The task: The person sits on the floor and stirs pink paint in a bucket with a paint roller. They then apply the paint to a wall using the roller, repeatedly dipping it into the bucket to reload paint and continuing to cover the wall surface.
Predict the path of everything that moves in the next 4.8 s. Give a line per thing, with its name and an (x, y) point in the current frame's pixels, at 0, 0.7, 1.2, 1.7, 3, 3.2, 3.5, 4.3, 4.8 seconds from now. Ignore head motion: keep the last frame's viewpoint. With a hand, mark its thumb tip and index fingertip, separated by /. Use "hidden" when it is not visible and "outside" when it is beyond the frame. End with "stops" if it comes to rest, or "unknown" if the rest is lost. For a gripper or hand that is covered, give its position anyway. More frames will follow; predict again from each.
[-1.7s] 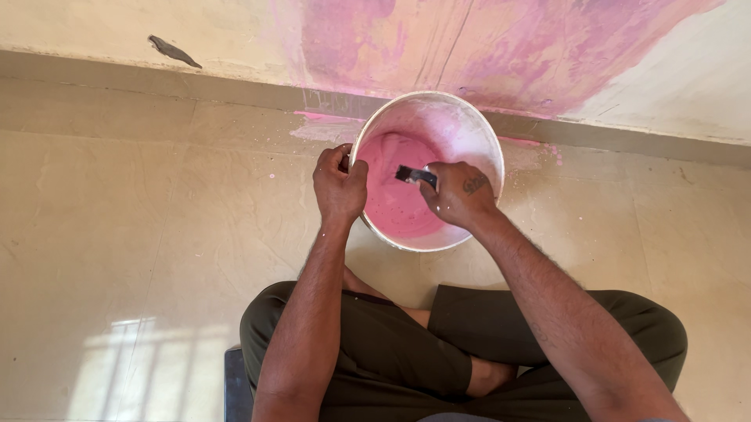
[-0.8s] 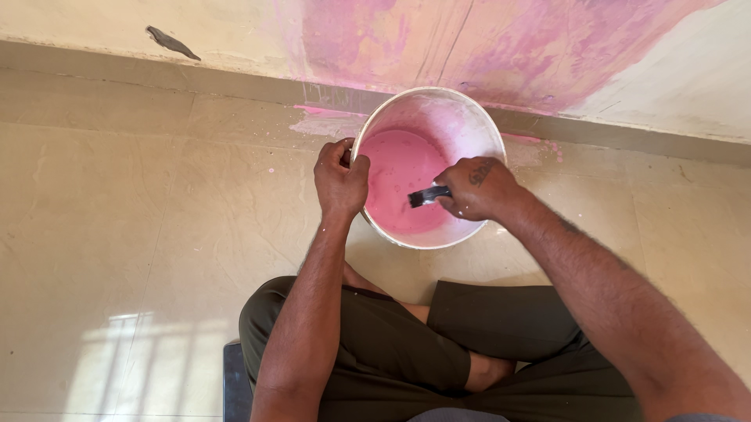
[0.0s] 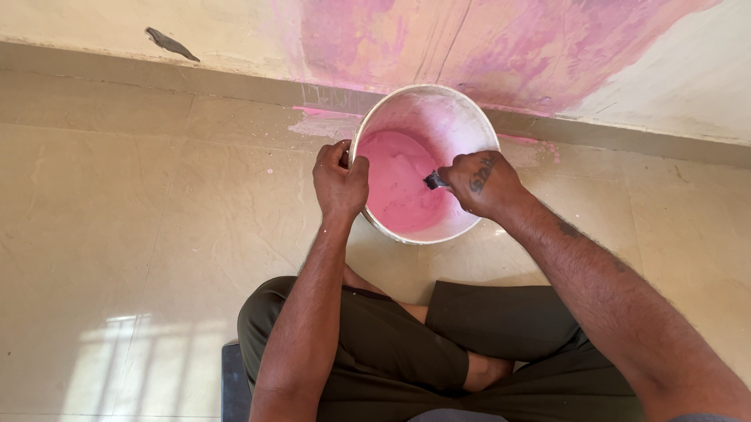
white paint bucket: (424, 164) (426, 167) (428, 170) (428, 169) (436, 176) (437, 178) (444, 181) (444, 184) (449, 190)
black-handled paint roller: (432, 182) (424, 156) (428, 163) (425, 188) (444, 153) (441, 152) (446, 166) (425, 204) (411, 187)
left hand: (360, 160)/(355, 146) (365, 159)/(357, 144) (366, 162)/(359, 145) (364, 162)/(360, 144) (377, 164)/(371, 144) (379, 164)/(373, 143) (384, 167)/(378, 146) (385, 169)/(380, 146) (389, 171)/(384, 147)
right hand: (457, 184)/(450, 181) (455, 167)/(438, 145) (449, 178)/(463, 178) (460, 200)/(455, 189) (470, 164)/(464, 154) (469, 166)/(463, 154) (465, 181)/(469, 178) (445, 214)/(449, 213) (433, 198)/(438, 186)

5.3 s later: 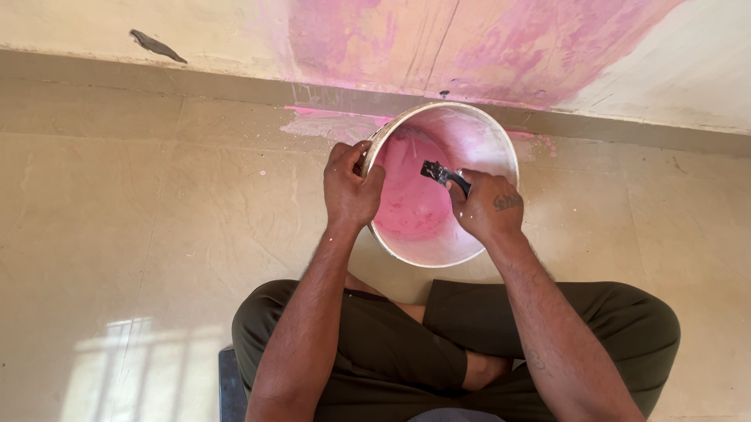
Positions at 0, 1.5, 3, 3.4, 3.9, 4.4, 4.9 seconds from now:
black-handled paint roller: (428, 169) (449, 182) (434, 205) (452, 176) (463, 182) (428, 210) (412, 174)
right hand: (449, 184)/(456, 189) (464, 192)/(472, 191) (456, 219)/(459, 210) (471, 194)/(477, 182) (479, 204)/(486, 189) (447, 224)/(453, 220) (433, 189)/(438, 177)

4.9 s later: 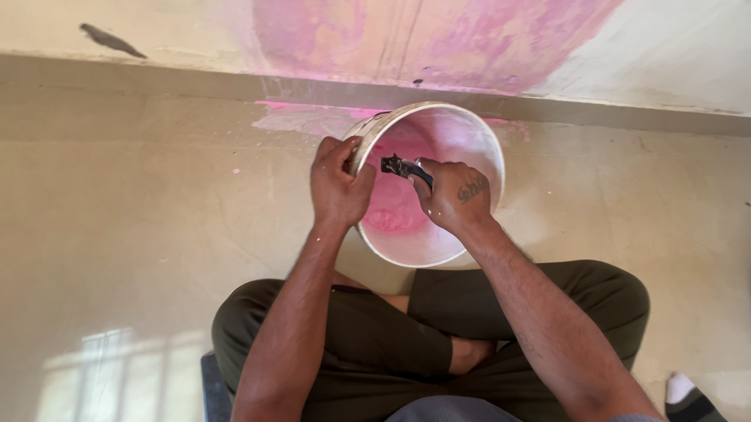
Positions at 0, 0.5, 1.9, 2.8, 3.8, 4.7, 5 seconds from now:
white paint bucket: (425, 184) (406, 180) (403, 185) (413, 185) (404, 180) (407, 178) (396, 171)
black-handled paint roller: (390, 165) (429, 185) (403, 192) (426, 181) (413, 171) (400, 162) (420, 167)
left hand: (366, 166)/(359, 139) (342, 165)/(338, 141) (341, 166)/(337, 144) (352, 167)/(346, 143) (343, 165)/(337, 142) (344, 164)/(337, 141) (328, 159)/(324, 141)
right hand: (412, 179)/(416, 167) (440, 199)/(444, 191) (421, 205)/(417, 198) (447, 201)/(450, 190) (436, 193)/(426, 180) (418, 186)/(418, 175) (445, 197)/(446, 175)

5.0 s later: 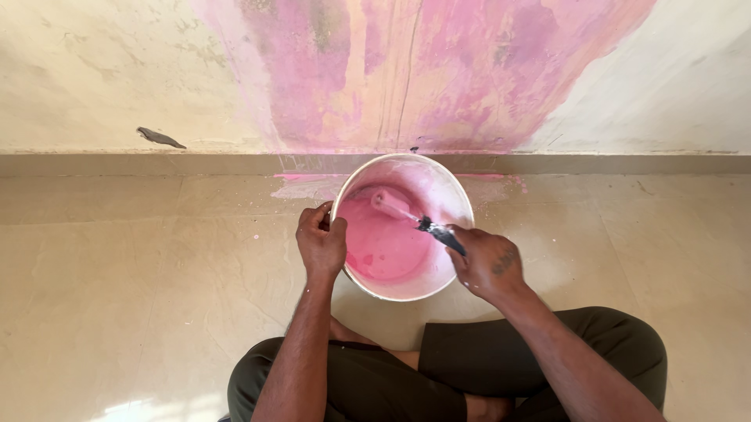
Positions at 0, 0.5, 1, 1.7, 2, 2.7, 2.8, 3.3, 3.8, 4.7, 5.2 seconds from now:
white paint bucket: (401, 227) (394, 223) (381, 212) (366, 206) (369, 205) (373, 203) (372, 203) (375, 201) (376, 201) (387, 212) (394, 214)
black-handled paint roller: (422, 223) (441, 223) (439, 210) (421, 191) (442, 187) (448, 200) (448, 200) (448, 200) (449, 200) (448, 201) (405, 205)
left hand: (339, 220)/(335, 204) (330, 218)/(325, 204) (319, 209)/(314, 199) (309, 189)/(313, 199) (312, 185)/(313, 196) (324, 153)/(310, 182) (323, 154)/(310, 183) (321, 152)/(313, 182) (315, 153)/(317, 183) (322, 181)/(327, 195) (332, 191)/(337, 181)
right hand: (448, 249)/(448, 229) (471, 258)/(475, 238) (466, 247)/(473, 230) (447, 219)/(456, 214) (468, 222)/(476, 217) (479, 224)/(491, 222) (477, 225)/(490, 224) (473, 219)/(490, 233) (473, 219)/(490, 229) (470, 212)/(495, 216) (433, 216)/(437, 205)

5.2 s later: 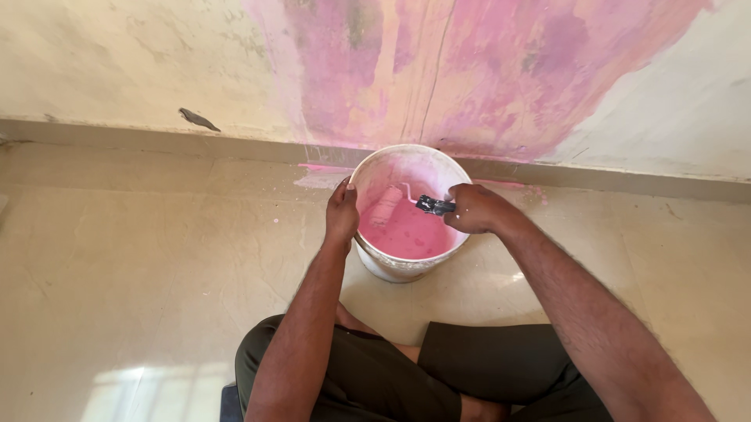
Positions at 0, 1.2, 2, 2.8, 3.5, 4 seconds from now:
right hand: (448, 218)/(453, 207) (441, 220)/(440, 211) (434, 225)/(437, 223) (430, 228)/(435, 224) (453, 226)/(452, 218) (443, 221)/(446, 207)

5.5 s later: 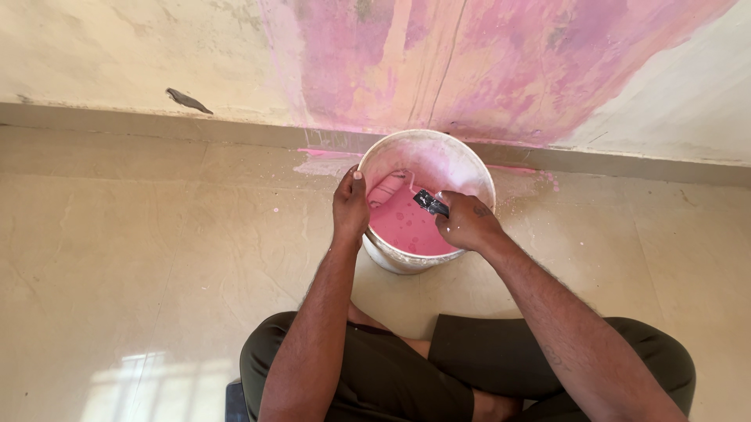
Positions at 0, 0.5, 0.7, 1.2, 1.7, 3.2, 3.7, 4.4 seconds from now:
black-handled paint roller: (419, 197) (435, 192) (420, 191) (383, 177) (385, 184) (386, 189) (395, 182) (399, 183)
left hand: (357, 173)/(362, 165) (415, 211)/(415, 181) (428, 222)/(435, 185) (385, 178)/(374, 166) (381, 185)/(371, 181) (381, 175)/(388, 184) (384, 197)/(387, 197) (402, 205)/(407, 211)
right hand: (439, 217)/(438, 204) (453, 219)/(460, 181) (433, 224)/(451, 174) (431, 182)/(434, 157) (423, 199)/(429, 173) (434, 192)/(435, 168) (431, 195)/(435, 174) (430, 193)/(433, 179)

